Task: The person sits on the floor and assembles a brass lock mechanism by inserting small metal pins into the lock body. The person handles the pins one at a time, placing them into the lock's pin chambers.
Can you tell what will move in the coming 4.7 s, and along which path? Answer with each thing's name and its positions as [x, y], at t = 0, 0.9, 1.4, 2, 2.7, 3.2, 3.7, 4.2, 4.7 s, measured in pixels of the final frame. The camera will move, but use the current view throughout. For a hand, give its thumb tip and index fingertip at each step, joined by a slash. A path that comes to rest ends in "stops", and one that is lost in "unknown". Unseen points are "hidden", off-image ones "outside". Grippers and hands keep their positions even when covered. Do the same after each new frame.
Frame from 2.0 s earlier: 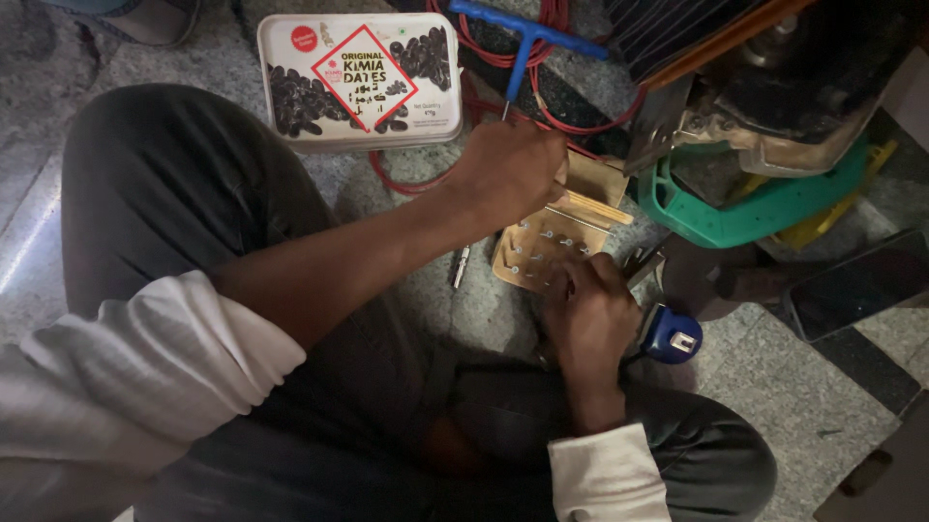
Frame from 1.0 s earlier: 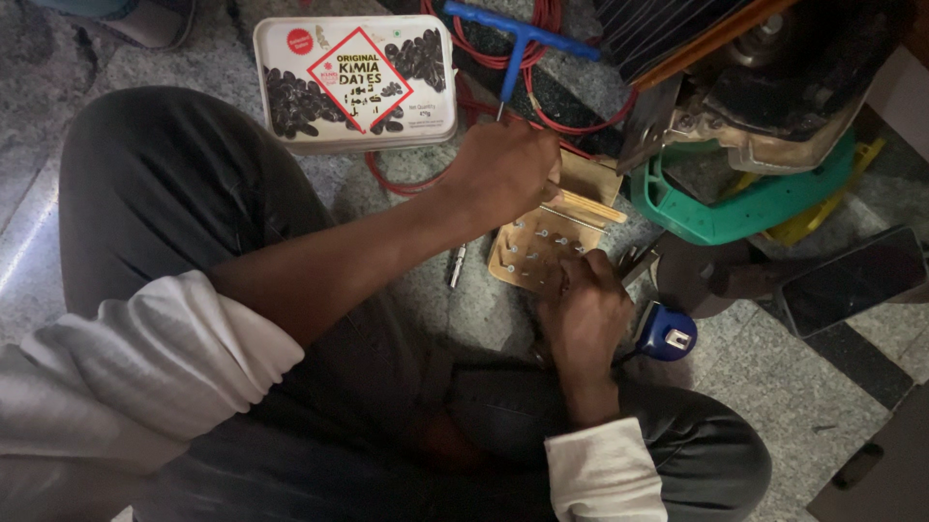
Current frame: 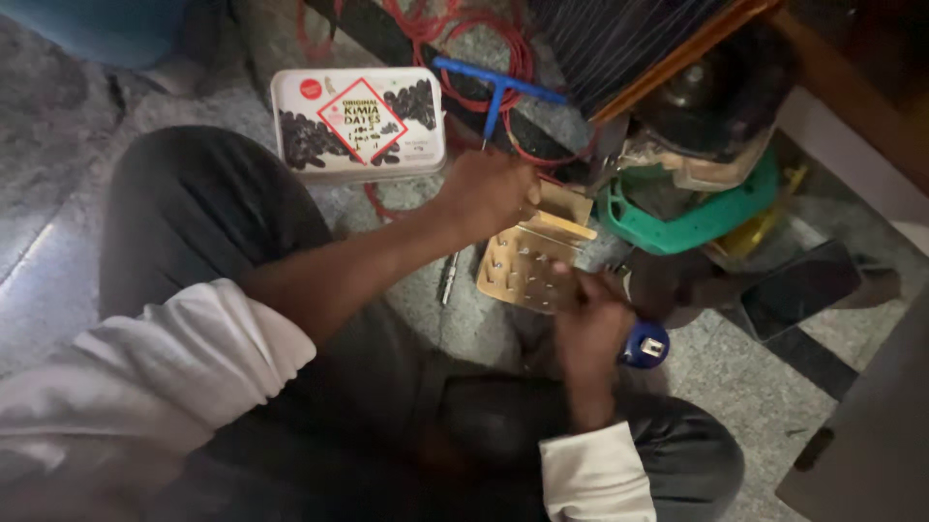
small silver metal pin: hidden hidden [468, 389] hidden hidden hidden [549, 388] [542, 342] [536, 355]
left hand: [528, 213]/[528, 197] [524, 230]/[520, 214] [522, 233]/[518, 217] [475, 224]/[477, 235] [455, 242]/[470, 230] [463, 254]/[476, 246] [503, 301]/[511, 289] [514, 323]/[522, 316] [522, 340]/[525, 344]
right hand: [565, 277]/[570, 268] [537, 319]/[538, 318] [534, 327]/[531, 312] [477, 337]/[478, 334] [478, 337]/[477, 340] [478, 325]/[478, 324] [546, 344]/[548, 320] [549, 336]/[547, 324] [533, 361]/[537, 353]

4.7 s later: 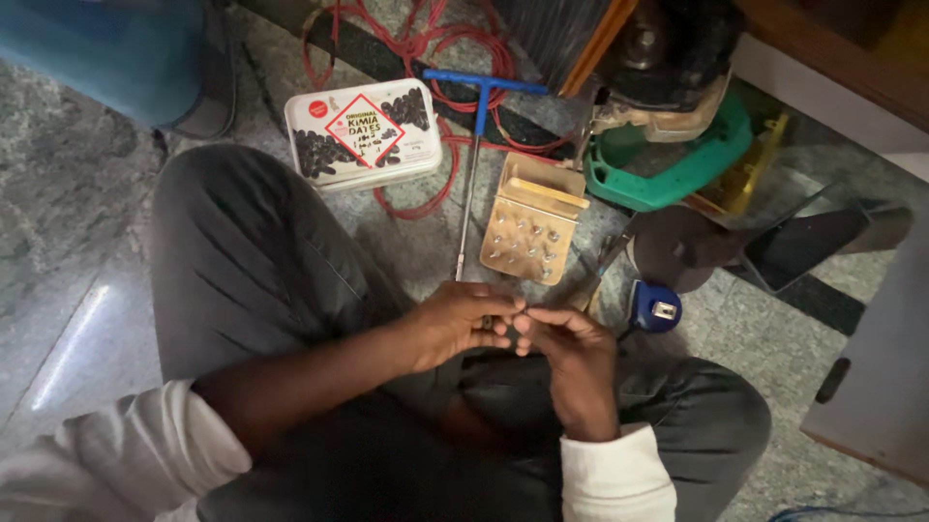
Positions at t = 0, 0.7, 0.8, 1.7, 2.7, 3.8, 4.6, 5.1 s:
small silver metal pin: [520, 313] [540, 286] [534, 276] [517, 249] [518, 254] [520, 265] hidden hidden
left hand: [511, 303]/[517, 308] [507, 303]/[513, 308] [510, 284]/[519, 288] [502, 258]/[519, 270] [503, 269]/[511, 279] [504, 271]/[512, 277] [510, 276]/[516, 284] [512, 275]/[518, 284]
right hand: [524, 322]/[527, 314] [537, 300]/[542, 291] [532, 290]/[536, 280] [519, 263]/[526, 252] [522, 257]/[525, 255] [522, 270]/[531, 261] [515, 266]/[518, 268] [518, 266]/[517, 274]

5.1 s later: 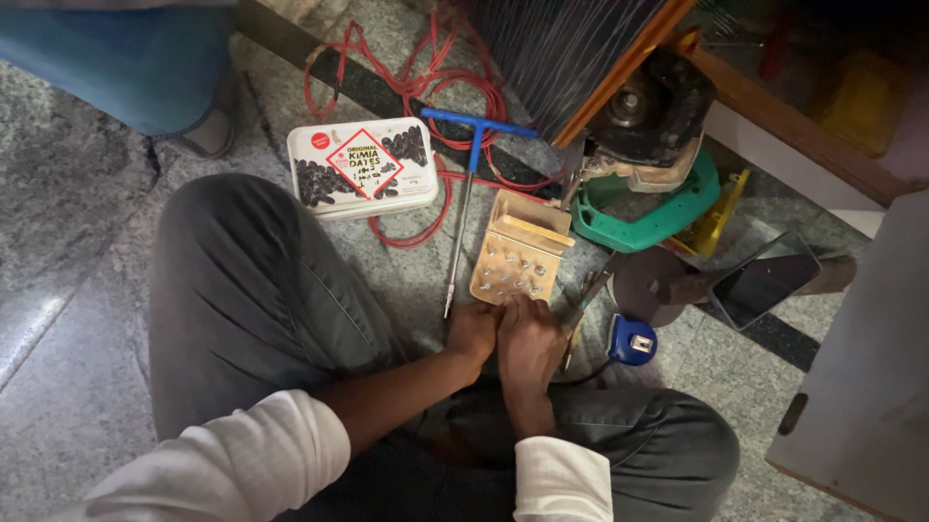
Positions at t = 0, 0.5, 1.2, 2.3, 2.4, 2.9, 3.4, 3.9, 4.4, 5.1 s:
small silver metal pin: [539, 268] [539, 268] [539, 268] [539, 268] [539, 268] hidden hidden hidden hidden [557, 324]
left hand: [504, 307]/[509, 315] [503, 306]/[510, 316] [506, 307]/[510, 316] [501, 318]/[504, 332] [502, 333]/[508, 345] [492, 204]/[490, 195] [498, 207]/[502, 207] [497, 206]/[502, 200] [501, 202]/[497, 187] [493, 315]/[503, 308]
right hand: [514, 300]/[512, 307] [512, 299]/[513, 297] [511, 303]/[512, 302] [527, 304]/[531, 305] [539, 307]/[540, 305] [526, 249]/[533, 249] [518, 250]/[521, 253] [510, 257]/[514, 251] [523, 248]/[518, 234] [574, 337]/[567, 324]

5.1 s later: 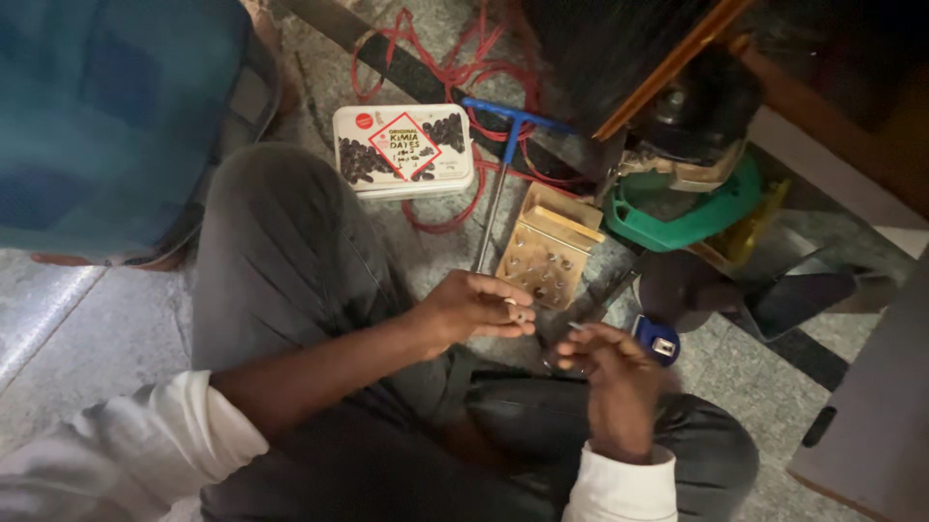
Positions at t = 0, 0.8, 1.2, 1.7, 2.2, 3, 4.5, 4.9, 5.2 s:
small silver metal pin: [575, 328] [539, 316] [541, 315] [546, 315] [578, 253] hidden hidden hidden hidden
left hand: [516, 310]/[525, 305] [522, 304]/[534, 306] [524, 304]/[535, 302] [531, 310]/[540, 316] [537, 213]/[526, 234] [543, 194]/[548, 192] stops
right hand: [595, 339]/[588, 326] [543, 328]/[544, 315] [550, 328]/[544, 313] [541, 328]/[546, 311] [582, 262]/[576, 248] [555, 231]/[551, 217] [552, 229]/[551, 220] [548, 224]/[546, 213] [547, 227]/[550, 220]

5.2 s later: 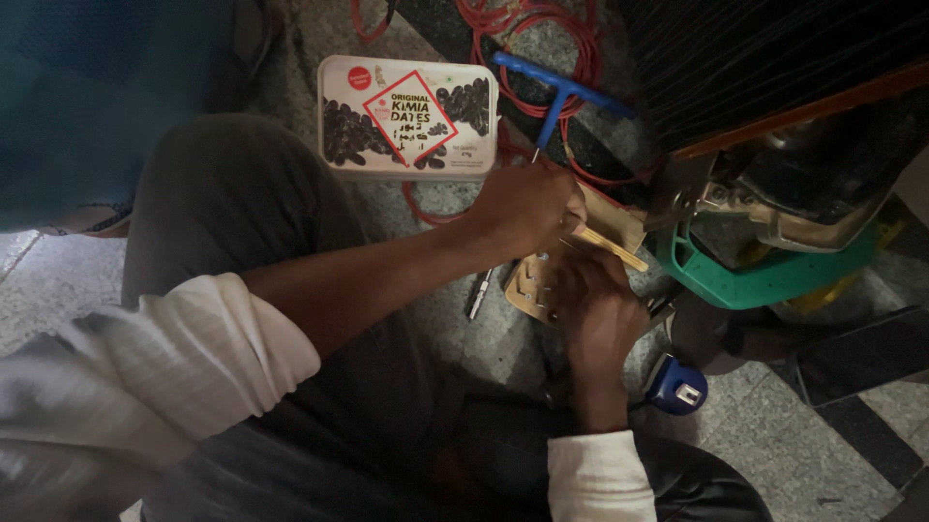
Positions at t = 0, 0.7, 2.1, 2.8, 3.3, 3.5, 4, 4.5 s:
left hand: [577, 227]/[573, 224] [580, 225]/[576, 221] [580, 227]/[578, 222] [568, 225]/[570, 224] [573, 229]/[571, 217] [572, 228]/[568, 217] [577, 230]/[569, 217] [567, 234]/[594, 234]
right hand: [567, 266]/[572, 257] [562, 274]/[565, 258] [562, 265]/[566, 258] [592, 273]/[595, 265] [557, 289]/[566, 288] [558, 293]/[567, 289] [566, 298]/[563, 284] [618, 316]/[613, 306]

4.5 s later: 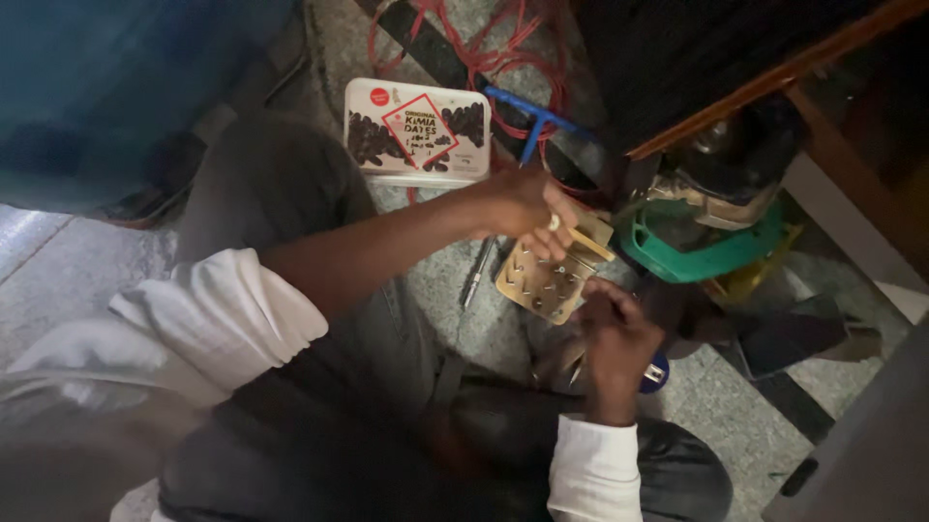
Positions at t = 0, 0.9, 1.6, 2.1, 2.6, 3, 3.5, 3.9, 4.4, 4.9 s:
small cylindrical metal sleeve: [555, 222] hidden hidden [575, 278] [577, 279] [579, 279] [574, 285] [582, 281] [576, 278] hidden
small silver metal pin: hidden [573, 297] [579, 300] [593, 293] [591, 290] [592, 291] [587, 290] [592, 288] [593, 289] [579, 286]
left hand: [550, 222]/[571, 224] [571, 289]/[576, 283] [580, 292]/[591, 287] [580, 299]/[597, 285] [587, 304]/[596, 293] [588, 305]/[592, 294] [586, 309]/[592, 293] [585, 300]/[598, 285] [582, 296]/[607, 282] [565, 202]/[557, 211]
right hand: [593, 290]/[589, 284] [588, 306]/[583, 299] [598, 303]/[592, 295] [604, 309]/[598, 296] [603, 309]/[597, 295] [600, 306]/[594, 296] [599, 308]/[592, 292] [607, 306]/[600, 288] [604, 308]/[597, 292] [590, 297]/[587, 288]

